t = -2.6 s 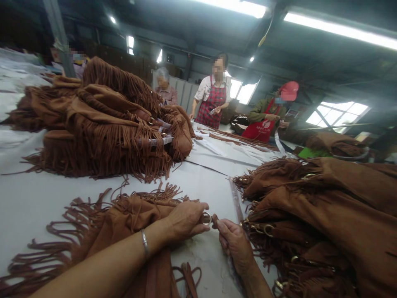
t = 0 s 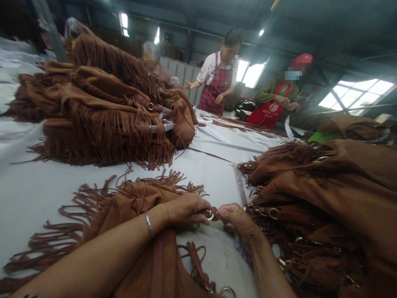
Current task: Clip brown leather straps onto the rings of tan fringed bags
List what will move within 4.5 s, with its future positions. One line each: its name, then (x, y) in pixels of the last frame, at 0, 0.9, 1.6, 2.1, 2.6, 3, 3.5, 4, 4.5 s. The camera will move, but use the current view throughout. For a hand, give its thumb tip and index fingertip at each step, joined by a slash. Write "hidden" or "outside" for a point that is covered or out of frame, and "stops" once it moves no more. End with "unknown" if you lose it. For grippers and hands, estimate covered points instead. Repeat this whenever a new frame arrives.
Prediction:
left hand: (210, 224)/(211, 215) (208, 217)/(209, 209) (207, 213)/(205, 204) (207, 212)/(201, 207) (209, 211)/(203, 205) (207, 211)/(203, 205) (209, 212)/(204, 207) (210, 212)/(207, 208) (205, 208)/(204, 210)

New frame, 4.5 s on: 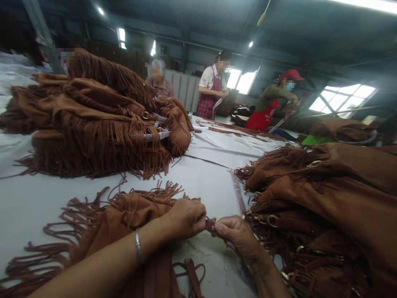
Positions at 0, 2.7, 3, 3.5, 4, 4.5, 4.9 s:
tan fringed bag: (124, 225) (124, 271) stops
plastic-wrapped brown leather strap: (234, 250) (194, 290) (174, 288) (162, 286) (170, 281) outside outside
left hand: (202, 218)/(200, 221) outside outside outside outside outside unknown
right hand: (215, 224)/(217, 239) (242, 235)/(231, 226) (214, 219)/(215, 226) (206, 225)/(212, 231) (211, 220)/(214, 226) (212, 234)/(206, 246) (177, 279)/(181, 283)

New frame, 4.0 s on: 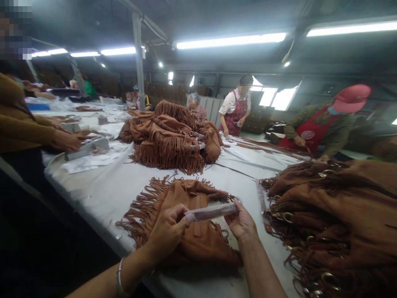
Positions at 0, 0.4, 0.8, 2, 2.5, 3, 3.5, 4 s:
tan fringed bag: (183, 222) (183, 222) (183, 222) (183, 222) (181, 217) (179, 209) (181, 212) (184, 214)
plastic-wrapped brown leather strap: (211, 213) (212, 219) (214, 212) (239, 207) (254, 220) (252, 219) (244, 213) (240, 210)
left hand: (193, 215)/(190, 223) (194, 224)/(195, 231) (190, 209)/(198, 205) unknown
right hand: (234, 200)/(236, 202) (234, 203)/(230, 207) (215, 207)/(217, 209) (214, 214)/(211, 216) (255, 230)/(255, 231) (252, 227)/(248, 227) (247, 226)/(247, 234) (246, 221)/(246, 229)

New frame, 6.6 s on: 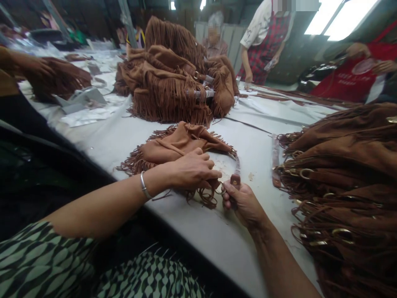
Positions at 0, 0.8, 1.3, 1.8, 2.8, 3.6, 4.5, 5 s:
plastic-wrapped brown leather strap: (237, 172) (252, 180) (254, 185) (254, 188) (254, 186) (254, 177) (254, 178) (255, 192)
left hand: (212, 190)/(216, 180) (221, 198)/(220, 181) (220, 198)/(214, 187) (218, 200)/(213, 190) (219, 200)/(214, 190) (217, 205)/(214, 190) (215, 207)/(213, 193) (201, 199)/(207, 182)
right hand: (222, 181)/(225, 190) (228, 192)/(228, 199) (222, 198)/(229, 212) (217, 205)/(231, 217) (216, 196)/(225, 209) (218, 188)/(227, 199) (218, 190)/(225, 198) (248, 175)/(247, 179)

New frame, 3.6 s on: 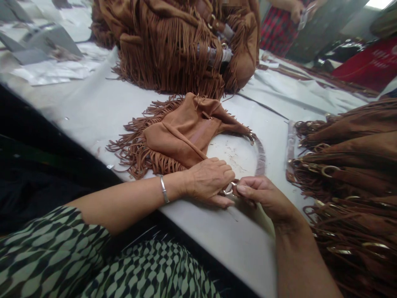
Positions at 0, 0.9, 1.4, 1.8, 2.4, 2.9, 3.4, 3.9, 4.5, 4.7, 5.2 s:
tan fringed bag: (181, 139) (178, 139) (174, 141) (178, 138) outside outside stops
plastic-wrapped brown leather strap: (261, 166) (261, 167) (258, 180) (254, 177) (292, 35) (241, 6) stops
tan fringed bag: hidden hidden hidden hidden outside outside hidden hidden hidden hidden (215, 157)
left hand: (232, 203)/(227, 184) (230, 206)/(226, 188) (213, 195)/(221, 175) (196, 171)/(198, 167) unknown
right hand: (236, 186)/(245, 198) (236, 189)/(241, 196) (271, 171)/(266, 173) (273, 175)/(270, 170) (281, 172)/(272, 177) (271, 181)/(265, 179) (263, 178)/(261, 174) (328, 177)/(316, 163) (348, 171)/(331, 159) (260, 168)/(281, 137) (231, 128)/(224, 130)

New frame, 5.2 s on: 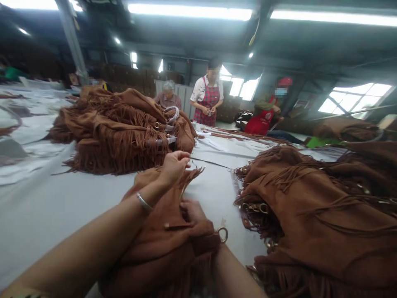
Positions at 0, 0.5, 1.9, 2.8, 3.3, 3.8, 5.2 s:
tan fringed bag: (164, 236) (165, 209) (155, 225) (155, 225) (155, 225) (163, 220) (152, 220)
plastic-wrapped brown leather strap: (239, 195) (231, 180) (204, 194) (221, 233) (214, 206) (219, 203) (214, 221)
left hand: (188, 157)/(190, 155) (190, 179)/(187, 175) (203, 171)/(210, 186) (232, 204)/(230, 209) (205, 170)/(203, 170) (203, 191)/(200, 185) (196, 203)/(198, 194)
right hand: (180, 195)/(177, 196) (228, 184)/(231, 181) (217, 212)/(216, 194) (205, 177)/(202, 184) (211, 194)/(211, 203) (216, 190)/(215, 201) (203, 191)/(204, 199)

